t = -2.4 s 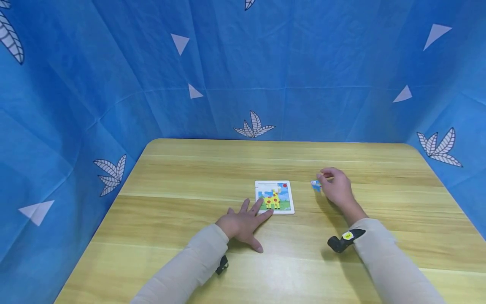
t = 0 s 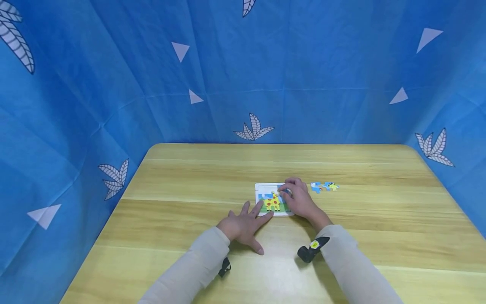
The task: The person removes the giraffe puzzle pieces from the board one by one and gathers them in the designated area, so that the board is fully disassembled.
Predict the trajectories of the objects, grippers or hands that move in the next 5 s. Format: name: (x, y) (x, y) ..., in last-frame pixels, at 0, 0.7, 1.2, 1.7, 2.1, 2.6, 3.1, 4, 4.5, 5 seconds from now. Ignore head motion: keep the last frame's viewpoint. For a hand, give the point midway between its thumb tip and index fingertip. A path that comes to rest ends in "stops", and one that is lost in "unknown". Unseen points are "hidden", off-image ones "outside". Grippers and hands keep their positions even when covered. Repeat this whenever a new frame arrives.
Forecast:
sky puzzle piece with red sun: (283, 187) (284, 188) (283, 188) (283, 187) (283, 187) (284, 188) (287, 190) (300, 187) (317, 181) (343, 178)
right hand: (281, 191) (281, 190) (282, 188) (282, 188) (283, 188) (282, 189) (284, 191) (297, 186) (314, 177) (340, 175)

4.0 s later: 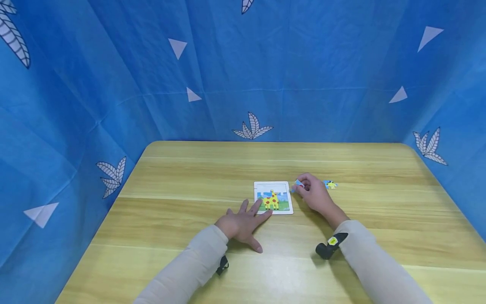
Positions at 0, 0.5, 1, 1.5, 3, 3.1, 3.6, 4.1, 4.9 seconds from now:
sky puzzle piece with red sun: (298, 185) (315, 179) (340, 175) (346, 183) stops
right hand: (296, 184) (312, 175) (338, 173) (344, 178) (340, 172) (335, 170) (300, 173) (274, 183) (267, 191)

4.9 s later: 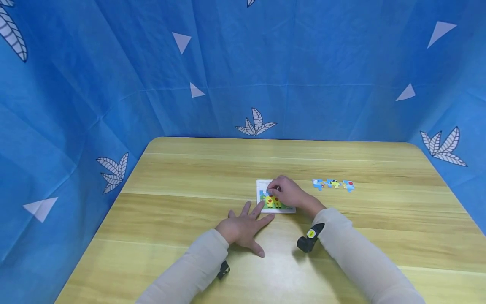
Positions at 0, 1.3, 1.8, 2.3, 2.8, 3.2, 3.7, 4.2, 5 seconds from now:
blue-green puzzle piece with giraffe tail: (264, 193) (265, 194) (265, 194) (272, 189) (289, 191) (304, 195) (320, 195) stops
right hand: (270, 190) (269, 191) (268, 193) (276, 187) (292, 189) (306, 192) (324, 191) (324, 191) (326, 187)

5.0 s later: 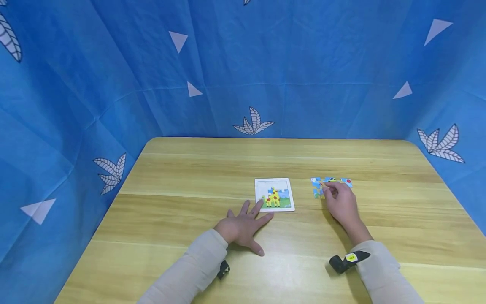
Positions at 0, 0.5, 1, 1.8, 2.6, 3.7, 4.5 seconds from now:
yellow giraffe body puzzle piece: (274, 194) (274, 194) (274, 194) (274, 194) (273, 195) (275, 193) (287, 189)
right hand: (324, 186) (307, 182) (288, 186) (275, 189) (274, 189) (275, 187) (290, 179)

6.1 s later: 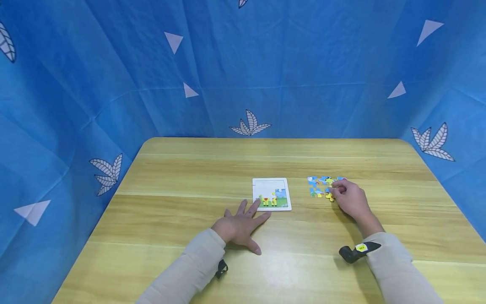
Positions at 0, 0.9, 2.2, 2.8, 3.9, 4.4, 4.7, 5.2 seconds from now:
light blue puzzle piece with green edge: (281, 193) (281, 193) (281, 193) (281, 193) (281, 193) (281, 193) (283, 192) (298, 190)
right hand: (332, 187) (332, 188) (294, 188) (285, 192) (283, 194) (284, 194) (286, 192) (301, 189)

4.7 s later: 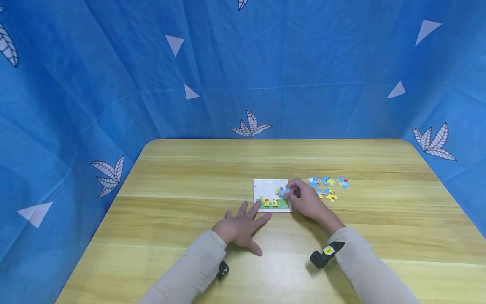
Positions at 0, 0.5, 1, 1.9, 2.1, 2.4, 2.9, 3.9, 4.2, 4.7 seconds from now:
light blue puzzle piece with green edge: (284, 193) (298, 190) (322, 191) (346, 193) stops
right hand: (287, 192) (302, 189) (324, 188) (349, 189) (349, 189) (349, 190) (350, 192) (346, 184) (331, 181) (305, 183)

